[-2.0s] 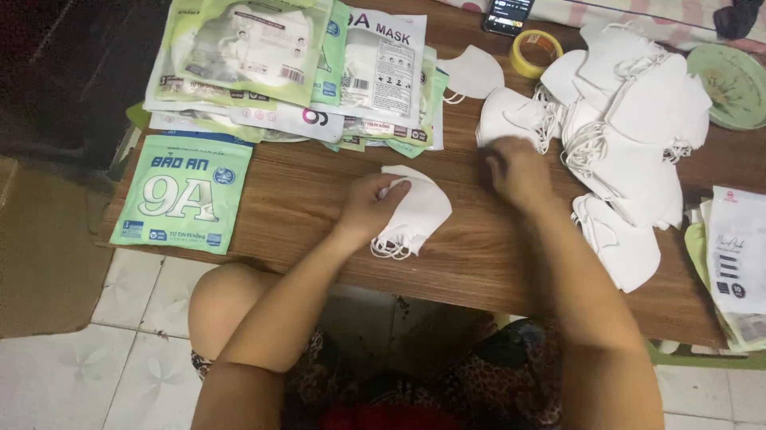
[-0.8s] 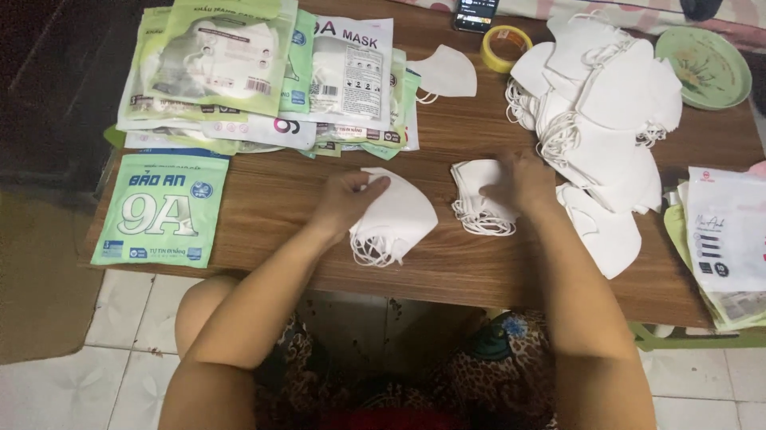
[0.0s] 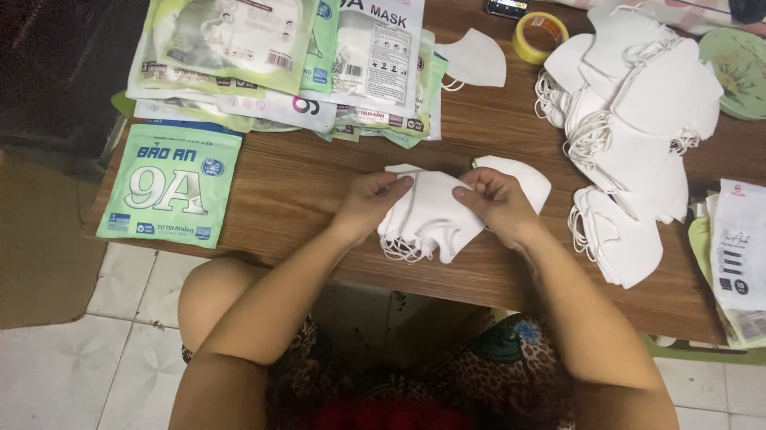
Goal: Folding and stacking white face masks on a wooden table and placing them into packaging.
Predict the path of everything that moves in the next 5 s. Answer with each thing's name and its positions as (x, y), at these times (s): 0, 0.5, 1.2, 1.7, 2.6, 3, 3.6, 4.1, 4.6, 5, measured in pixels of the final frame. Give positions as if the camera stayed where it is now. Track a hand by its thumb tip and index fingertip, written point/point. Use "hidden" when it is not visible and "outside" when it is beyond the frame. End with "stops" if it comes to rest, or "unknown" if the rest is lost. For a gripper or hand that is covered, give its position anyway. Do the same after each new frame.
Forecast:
single white face mask: (442, 215) (430, 215) (427, 211) (424, 211) hidden hidden hidden hidden hidden hidden
single white face mask: (516, 183) (516, 183) (516, 183) (507, 186) (442, 219) (432, 220) (428, 209) (426, 211) (415, 205) hidden
single white face mask: hidden hidden hidden hidden (514, 186) (514, 186) (514, 186) (511, 187) (508, 178) (441, 219)
right hand: (453, 191)/(455, 189) (444, 196)/(447, 194) (495, 185)/(518, 148) (496, 186)/(518, 158) (445, 196)/(449, 193) (435, 198)/(441, 198) (499, 187)/(519, 156) (502, 189)/(521, 165) (518, 167)/(526, 159) (442, 200)/(447, 194)

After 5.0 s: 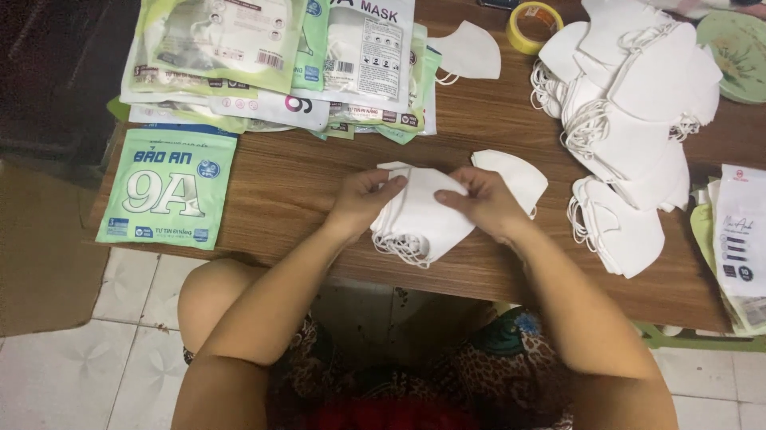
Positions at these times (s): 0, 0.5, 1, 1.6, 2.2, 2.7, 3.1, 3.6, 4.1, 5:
thick stack of white face masks: (403, 213) (416, 215) (414, 210) (412, 210) (403, 209) (412, 218) (402, 197) (416, 203) stops
single white face mask: (431, 213) (425, 215) (420, 209) (418, 209) (404, 205) hidden hidden hidden hidden hidden
single white face mask: (512, 178) (512, 178) (512, 178) (502, 181) (467, 200) (429, 222) (413, 192) hidden hidden hidden
left hand: (406, 177)/(409, 181) (410, 184)/(409, 184) (402, 183)/(406, 179) (403, 184)/(406, 182) (396, 177)/(399, 180) (412, 185)/(409, 184) (388, 165)/(385, 159) (382, 149)/(404, 164) (398, 164)/(407, 176) (390, 169)/(396, 181)
right hand: (436, 195)/(441, 188) (436, 194)/(439, 188) (496, 179)/(517, 145) (506, 173)/(514, 159) (475, 181)/(476, 174) (430, 197)/(432, 199) (445, 191)/(431, 168) (435, 211)/(433, 204) (423, 225)/(420, 205) (421, 220)/(421, 209)

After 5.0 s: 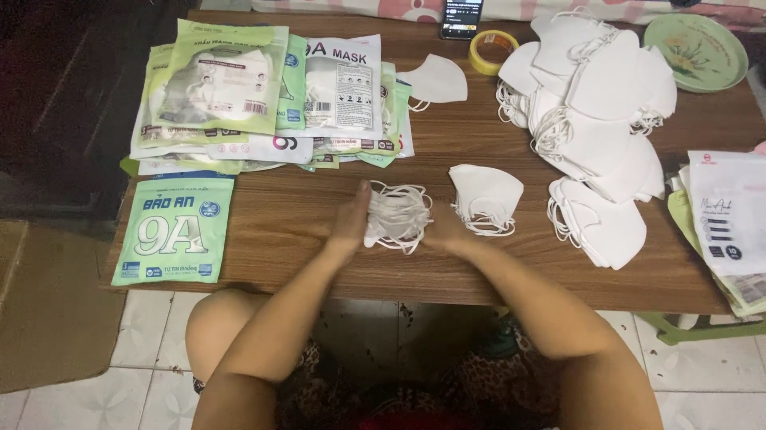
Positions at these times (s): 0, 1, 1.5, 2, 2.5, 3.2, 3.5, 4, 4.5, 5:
thick stack of white face masks: (397, 216) (391, 216) (388, 213) (382, 213) (390, 218) stops
right hand: (400, 230)/(401, 221) (420, 203)/(417, 176) (420, 207)/(414, 168) (419, 202)/(406, 192) (415, 209)/(413, 207) (419, 199)/(410, 190) (410, 203)/(407, 192) (417, 202)/(413, 185) (415, 204)/(414, 170) (417, 206)/(414, 187)

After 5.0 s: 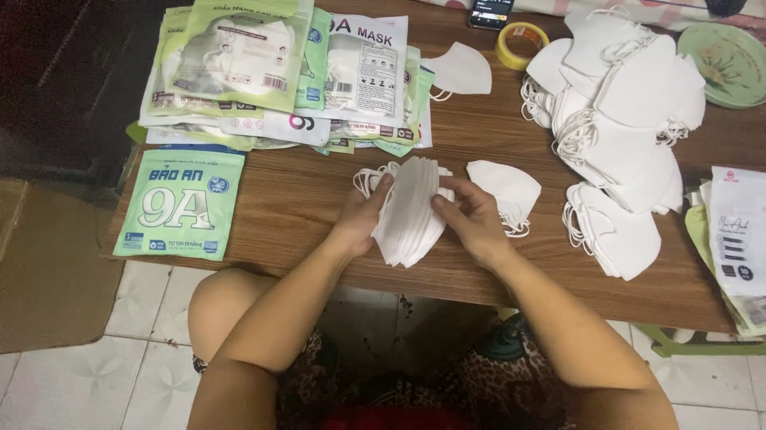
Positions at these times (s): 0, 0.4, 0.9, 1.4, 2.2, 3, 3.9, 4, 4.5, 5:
thick stack of white face masks: (409, 211) (410, 211) (409, 213) (410, 212) (411, 215) (412, 218) (420, 214) (427, 197) (420, 203) (422, 203)
left hand: (391, 176)/(397, 186) (391, 176)/(397, 187) (392, 177)/(398, 187) (393, 178)/(399, 188) (396, 178)/(399, 185) (401, 182)/(403, 184) (411, 232)/(404, 160) (403, 243)/(397, 158) (416, 222)/(402, 180) (418, 225)/(409, 179)
right hand: (437, 201)/(434, 181) (436, 196)/(435, 177) (437, 198)/(434, 178) (437, 197)/(437, 163) (442, 193)/(435, 174) (437, 197)/(440, 172) (432, 228)/(425, 205) (433, 210)/(430, 190) (424, 214)/(425, 195) (422, 215)/(425, 191)

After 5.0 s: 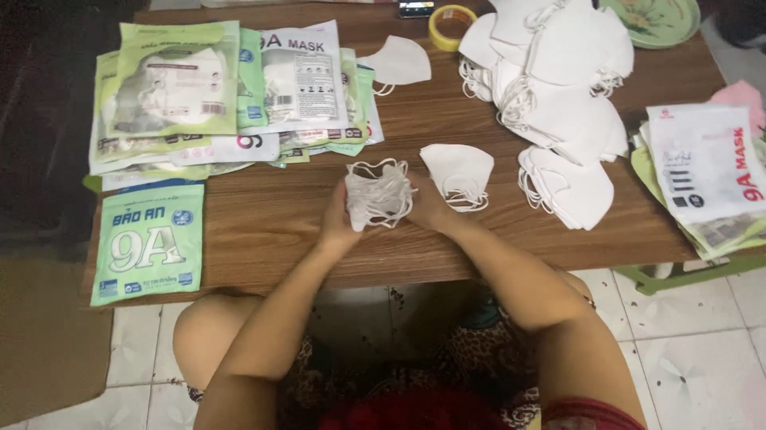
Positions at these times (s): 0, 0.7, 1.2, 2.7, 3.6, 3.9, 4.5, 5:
thick stack of white face masks: (378, 196) (380, 193) (318, 160) (271, 146) (286, 153) (374, 184) (412, 174) (444, 168)
white plastic pouch with red 9A MASK lettering: (706, 164) (706, 164) (706, 164) (697, 97) (339, 242) stops
left hand: (377, 218)/(359, 175) (383, 231)/(378, 200) (338, 185)/(326, 174) (302, 178)/(287, 160) (307, 181)/(296, 170) (379, 222)/(376, 214) (378, 235)/(364, 209) (391, 236)/(378, 220)
right hand: (380, 207)/(380, 184) (393, 211)/(388, 194) (556, 119)/(554, 110) (667, 102)/(698, 70) (417, 183)/(400, 172) (400, 191)/(389, 182) (406, 185)/(413, 162) (437, 166)/(441, 142)

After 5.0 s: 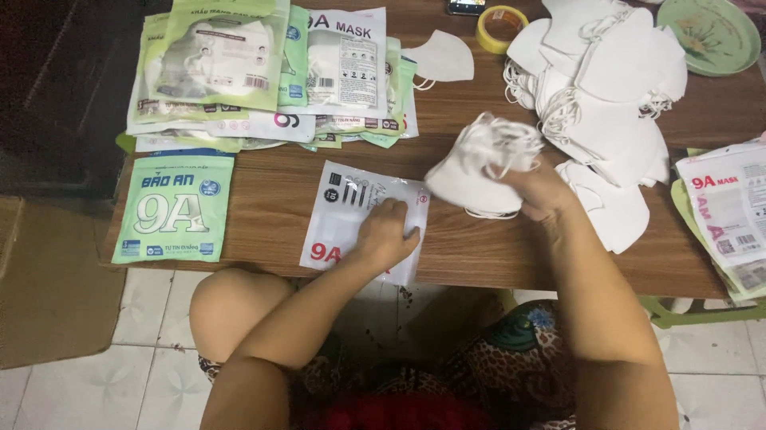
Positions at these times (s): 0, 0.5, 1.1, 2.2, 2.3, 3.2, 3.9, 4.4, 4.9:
thick stack of white face masks: (482, 166) (424, 212) (421, 215) (392, 231) (384, 232) (394, 198) (416, 179) (275, 221) (164, 211)
white plastic pouch with red 9A MASK lettering: (365, 223) (366, 231) (360, 214) (389, 222) (388, 225) (393, 198) (413, 180) (266, 226) (160, 213)
left hand: (415, 228)/(404, 211) (401, 220)/(395, 200) (383, 202)/(385, 201) (431, 248)/(434, 242) (439, 254)/(438, 256) (351, 167)/(365, 171) (412, 248)/(397, 178) (271, 254)/(286, 223) (156, 245)/(179, 207)
right hand: (476, 163)/(482, 139) (425, 216)/(420, 204) (432, 215)/(441, 205) (398, 231)/(408, 221) (397, 231)/(407, 219) (458, 136)/(487, 104) (438, 145)/(445, 138) (413, 173)/(393, 164) (394, 185)/(381, 175)

